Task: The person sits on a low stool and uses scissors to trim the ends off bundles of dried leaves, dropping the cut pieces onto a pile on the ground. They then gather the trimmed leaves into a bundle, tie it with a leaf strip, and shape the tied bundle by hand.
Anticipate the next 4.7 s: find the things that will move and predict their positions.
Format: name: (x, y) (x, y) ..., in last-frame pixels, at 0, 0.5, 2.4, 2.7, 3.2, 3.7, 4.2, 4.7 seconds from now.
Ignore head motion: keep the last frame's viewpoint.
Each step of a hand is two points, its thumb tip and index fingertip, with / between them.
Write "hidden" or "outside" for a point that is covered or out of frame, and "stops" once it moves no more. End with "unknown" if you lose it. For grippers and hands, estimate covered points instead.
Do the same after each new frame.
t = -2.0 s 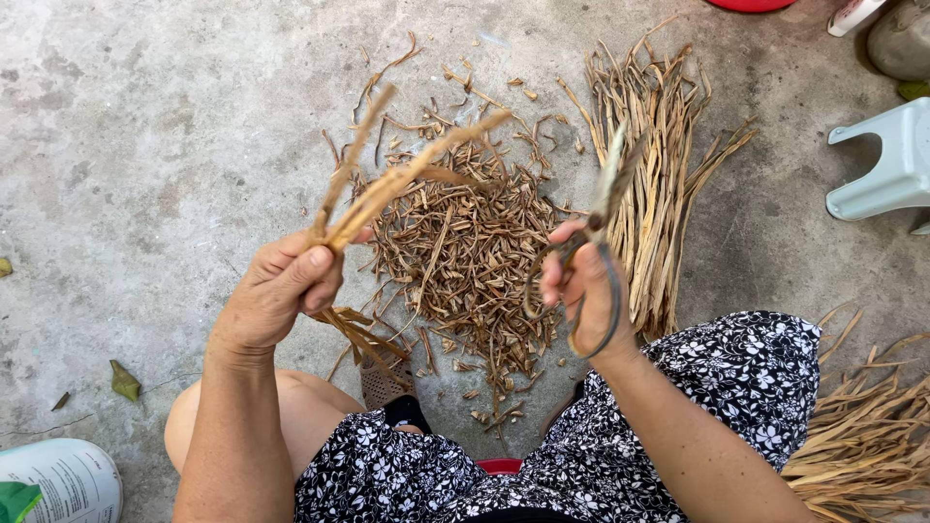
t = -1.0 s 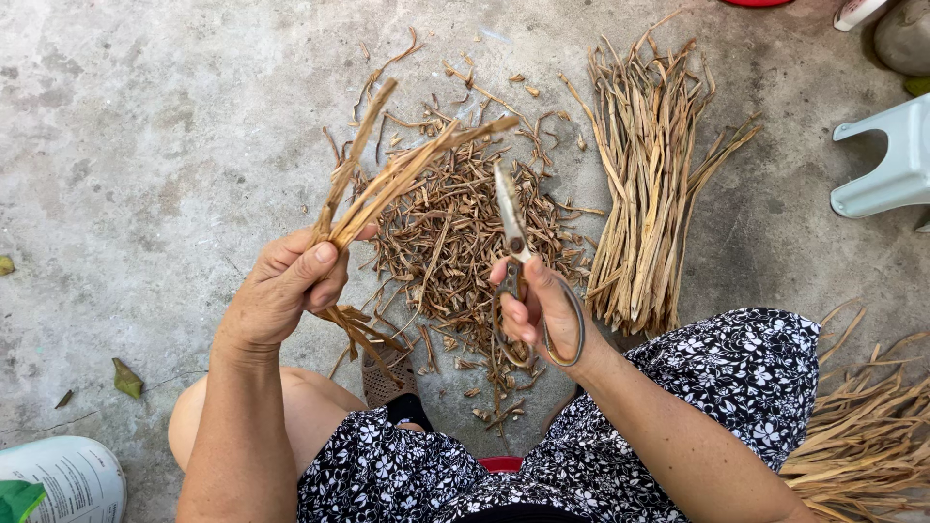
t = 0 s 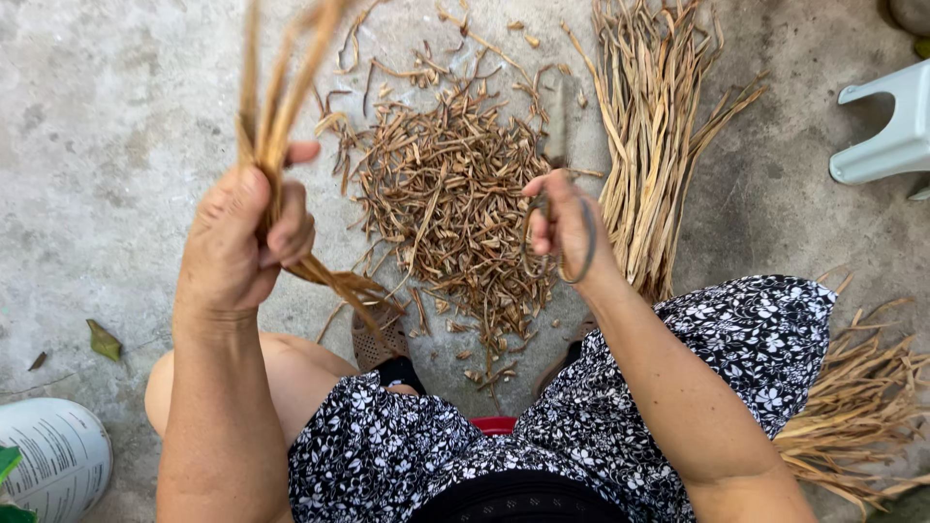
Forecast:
metal scissors: (558, 177) (461, 273) stops
small bunch of dried leaves: (266, 167) (347, 144) (697, 149) (628, 197) hidden hidden hidden hidden
large bundle of dried leaves: (650, 145) (650, 145) (650, 145) (650, 145) (635, 166) (641, 168) (647, 178) (647, 187)
left hand: (247, 175)/(308, 159) (328, 111)/(369, 117) (712, 183)/(704, 142) (634, 258)/(614, 230) (649, 258)/(578, 233) (655, 264)/(590, 253) (659, 265)/(614, 271) (596, 256)/(574, 238)
right hand: (552, 183)/(529, 203) (474, 283)/(482, 251) (690, 99)/(689, 103) (626, 188)/(639, 177) (664, 222)/(633, 236) (613, 244)/(648, 217) (617, 252)/(634, 243) (629, 267)/(648, 246)

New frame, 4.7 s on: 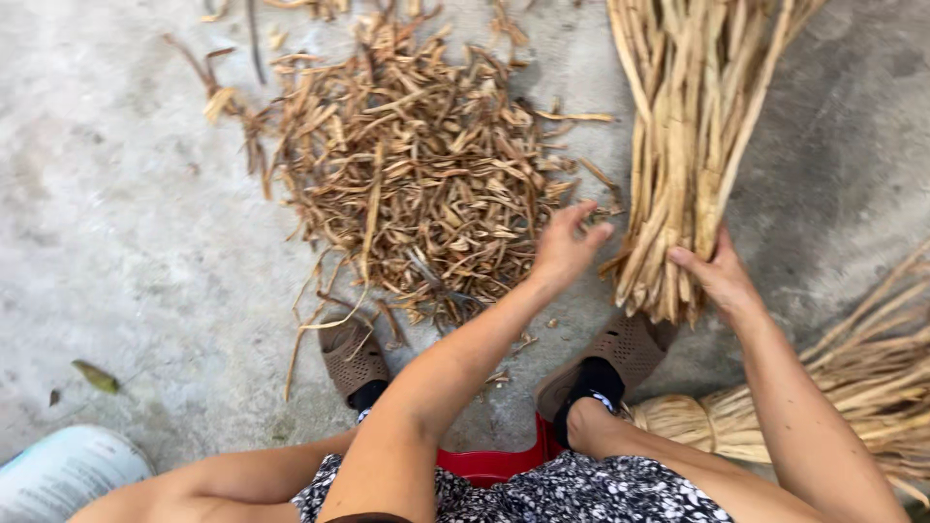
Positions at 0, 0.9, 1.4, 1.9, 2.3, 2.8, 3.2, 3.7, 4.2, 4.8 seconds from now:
large bundle of dried leaves: (686, 131) (692, 121) (692, 121) (692, 121) (665, 129) (662, 135) (658, 138) (658, 147) (648, 141) (663, 131)
short flat dried leaf: (373, 203) (441, 163) (685, 142) (629, 157) hidden hidden hidden hidden hidden hidden
long thin leaf strip: hidden hidden hidden hidden (735, 285) (725, 291) (737, 285) (742, 286) (685, 217) (703, 227)
left hand: (614, 219)/(588, 189) (459, 177)/(456, 188) (715, 220)/(735, 217) (606, 185)/(595, 173) (606, 172)/(609, 198) (613, 180)/(622, 204) (586, 187)/(604, 215) (597, 176)/(620, 184) (589, 197)/(590, 203) (598, 196)/(600, 209)
right hand: (657, 236)/(689, 192) (669, 228)/(667, 202) (680, 277)/(697, 224) outside (702, 188)/(683, 191) (672, 192)/(654, 185) (655, 184)/(652, 186) (654, 182)/(651, 186) (664, 210)/(661, 203) (711, 196)/(707, 195)

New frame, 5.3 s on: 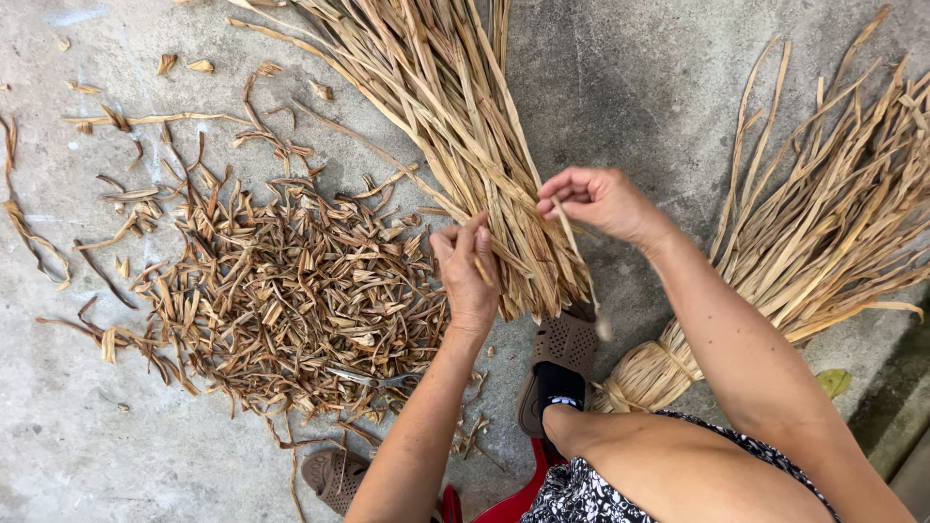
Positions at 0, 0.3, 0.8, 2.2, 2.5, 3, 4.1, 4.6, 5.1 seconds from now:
large bundle of dried leaves: (468, 138) (467, 131) (466, 122) (465, 119) (475, 113) (439, 102) outside outside outside
long thin leaf strip: (552, 206) (516, 211) (535, 189) (535, 206) (560, 191) (522, 152) outside outside outside
left hand: (486, 228)/(486, 215) (525, 218)/(512, 206) (517, 199)/(536, 150) (546, 193)/(542, 193) (540, 193)/(556, 140) (499, 179)/(487, 105) outside outside outside
right hand: (541, 202)/(529, 193) (502, 213)/(489, 198) (502, 192)/(494, 198) (512, 200)/(505, 188) (538, 169)/(530, 166) (500, 154)/(488, 142) outside outside outside/(471, 507)

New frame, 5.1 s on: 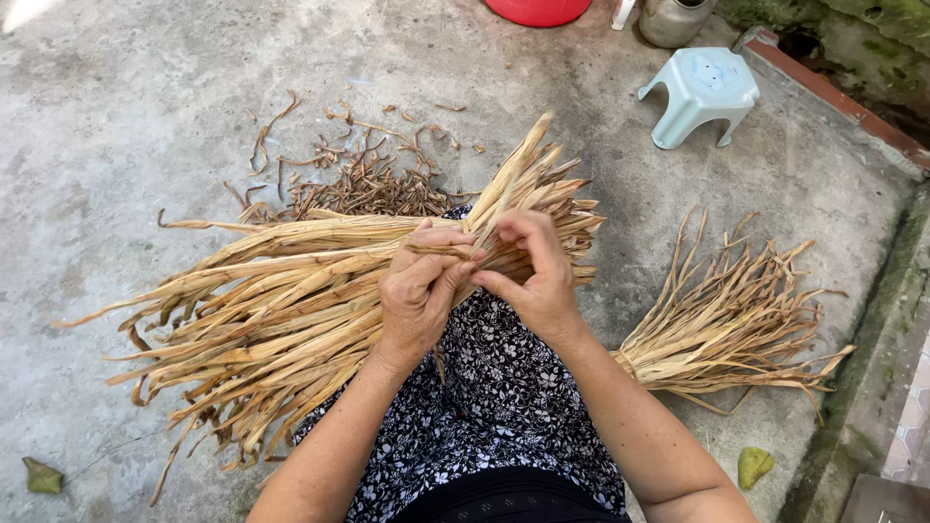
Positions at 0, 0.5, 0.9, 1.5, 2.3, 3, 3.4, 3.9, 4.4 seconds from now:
large bundle of dried leaves: (363, 298) (351, 297) (355, 294) (379, 274) (372, 284) stops
long thin leaf strip: (468, 253) (473, 254) (483, 248) (513, 219) (508, 229) (506, 237) (492, 242) (502, 250) (491, 250)
left hand: (472, 263)/(477, 253) (480, 276)/(470, 240) (477, 260)/(475, 251) (510, 233)/(506, 227) (512, 244)/(506, 234) (501, 264)/(496, 235) (477, 274)/(473, 203) (491, 235)/(490, 234) (485, 259)/(474, 256)
right hand: (469, 277)/(495, 215) (474, 266)/(481, 256) (490, 261)/(492, 251) (534, 243)/(522, 214) (539, 214)/(545, 197) (522, 225)/(537, 217) (505, 282)/(511, 267) (510, 238)/(513, 229) (500, 257)/(513, 248)

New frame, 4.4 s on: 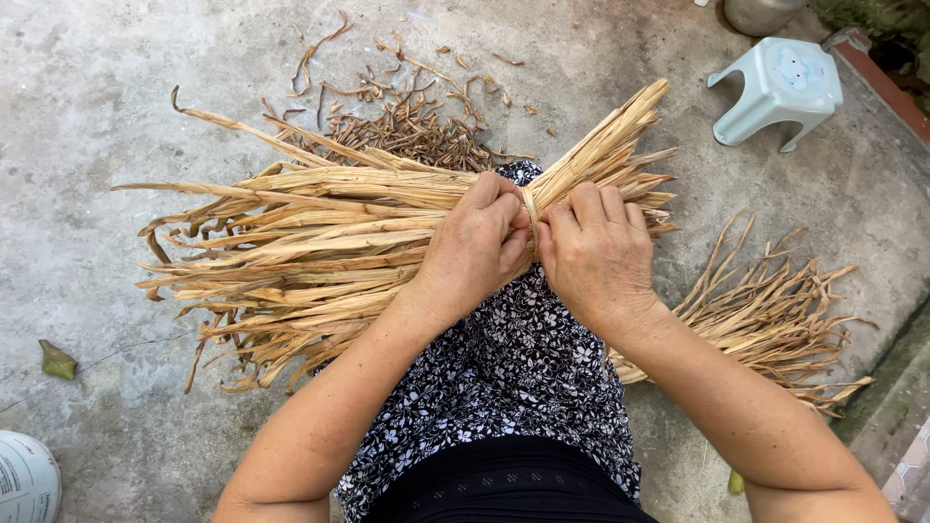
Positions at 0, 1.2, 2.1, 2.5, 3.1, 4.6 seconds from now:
large bundle of dried leaves: (400, 240) (389, 253) (397, 242) (415, 163) (485, 98) (480, 227)
long thin leaf strip: (532, 221) (524, 220) (513, 247) (469, 175) (494, 212) (503, 299)
left hand: (523, 228)/(514, 224) (522, 244)/(518, 226) (582, 223)/(520, 153) (518, 166)/(544, 39) (476, 205)/(473, 6) (503, 279)/(440, 153)
right hand: (539, 230)/(555, 222) (533, 232)/(544, 224) (544, 323)/(515, 292) (499, 191)/(483, 156) (506, 189)/(495, 84) (471, 261)/(474, 207)

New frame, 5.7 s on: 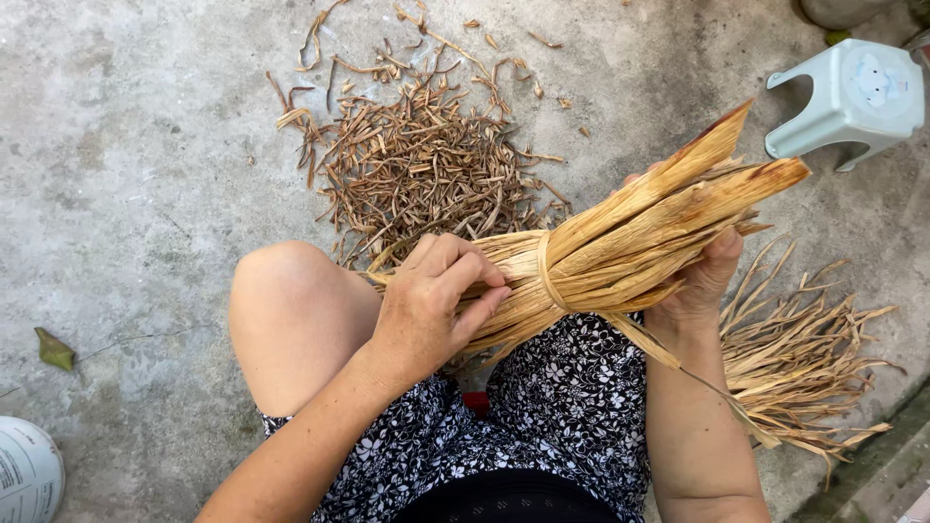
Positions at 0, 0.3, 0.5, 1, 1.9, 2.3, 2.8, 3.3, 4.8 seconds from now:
large bundle of dried leaves: (581, 264) (583, 269) (584, 269) (576, 271) (582, 274) (573, 274) (569, 276) (542, 286) (575, 295)
long thin leaf strip: (546, 273) (554, 276) (555, 277) (541, 278) (551, 279) (541, 280) (536, 282) (509, 291) (551, 296)
left hand: (495, 291)/(491, 280) (485, 288)/(496, 276) (496, 288)/(502, 267) (488, 292)/(478, 282) (497, 297)/(498, 284) (495, 305)/(486, 297) (473, 315)/(469, 308) (510, 353)/(485, 229) (516, 327)/(501, 304)
right hand: (723, 235)/(678, 170) (752, 243)/(690, 175) (760, 245)/(689, 180) (730, 250)/(674, 182) (759, 260)/(692, 186) (749, 242)/(671, 189) (727, 229)/(687, 200) (657, 283)/(631, 215) (735, 246)/(711, 218)

